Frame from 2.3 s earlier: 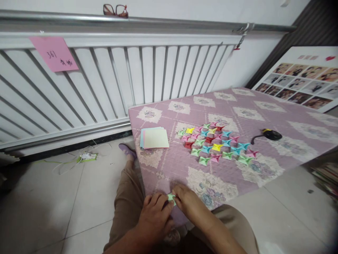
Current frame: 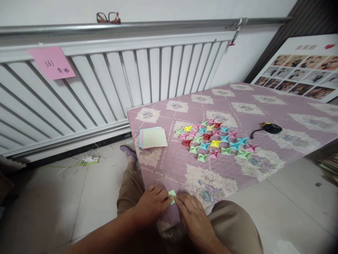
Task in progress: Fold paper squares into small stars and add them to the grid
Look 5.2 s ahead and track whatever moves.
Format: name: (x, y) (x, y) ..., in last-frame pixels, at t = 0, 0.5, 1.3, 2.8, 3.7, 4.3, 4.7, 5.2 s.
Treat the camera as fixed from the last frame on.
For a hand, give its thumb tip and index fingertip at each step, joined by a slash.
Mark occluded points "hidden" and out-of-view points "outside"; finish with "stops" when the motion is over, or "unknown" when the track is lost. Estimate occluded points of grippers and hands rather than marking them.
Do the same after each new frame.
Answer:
left hand: (168, 205)/(173, 198) (169, 206)/(173, 198) (166, 203)/(169, 196) (168, 197)/(171, 197) (171, 202)/(171, 202) (170, 202)/(169, 202) (168, 200)/(168, 203) (168, 197)/(167, 200)
right hand: (183, 207)/(173, 198) (180, 207)/(173, 198) (176, 207)/(171, 196) (178, 196)/(175, 200) (177, 205)/(173, 200) (175, 205)/(172, 199) (176, 206)/(173, 201) (177, 201)/(176, 204)

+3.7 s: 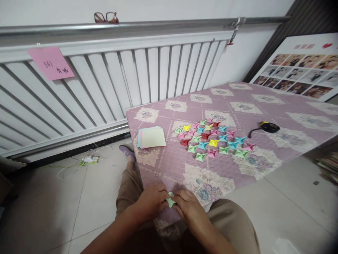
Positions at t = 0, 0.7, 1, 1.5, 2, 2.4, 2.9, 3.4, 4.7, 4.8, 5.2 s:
left hand: (169, 201)/(169, 201) (168, 200)/(167, 201) (166, 199)/(166, 202) (166, 196)/(165, 199) (166, 194)/(165, 196) (167, 193)/(165, 197) (168, 192)/(165, 196) (168, 193)/(164, 195) (166, 195)/(164, 195) stops
right hand: (175, 204)/(171, 199) (173, 204)/(170, 198) (174, 205)/(171, 200) (175, 200)/(174, 203) (177, 194)/(178, 203) (176, 194)/(179, 202) (176, 192)/(179, 202) (176, 193)/(179, 202) (174, 211)/(172, 199) (177, 213)/(173, 201) (179, 211)/(173, 200)

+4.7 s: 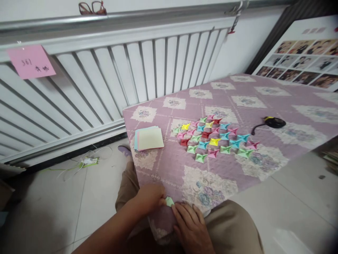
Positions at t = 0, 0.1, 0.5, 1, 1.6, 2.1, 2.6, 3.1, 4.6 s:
left hand: (164, 201)/(162, 200) (163, 202)/(160, 201) (163, 202)/(160, 200) (169, 204)/(163, 199) (164, 199)/(164, 200) (164, 202)/(165, 204) (161, 199)/(164, 204) (159, 197)/(161, 199) (162, 199)/(167, 193)
right hand: (172, 220)/(170, 206) (175, 220)/(171, 208) (177, 219)/(170, 206) (178, 217)/(171, 207) (178, 214)/(173, 212) (176, 206)/(172, 209) (175, 202)/(174, 208) (177, 198)/(177, 204) (181, 196)/(174, 195)

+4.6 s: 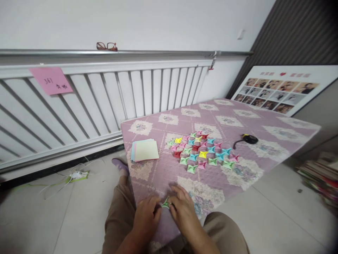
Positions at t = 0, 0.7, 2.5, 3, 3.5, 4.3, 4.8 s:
light green folded paper star: (166, 204) (217, 172) (223, 173) stops
left hand: (157, 208)/(161, 202) (159, 208)/(163, 206) (168, 204)/(172, 204) unknown
right hand: (174, 204)/(168, 204) (220, 171)/(218, 174) (184, 190)/(180, 191) (183, 189)/(180, 191) (186, 190)/(182, 193) (182, 198)/(181, 197) (258, 160)/(251, 162)

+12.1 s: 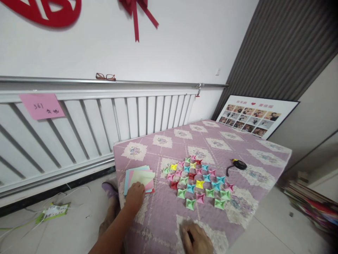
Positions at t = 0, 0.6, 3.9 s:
pink paper square: (148, 185) (148, 184) (153, 221)
right hand: (180, 224)/(180, 228) (150, 184)/(152, 182) (147, 175)/(149, 178)

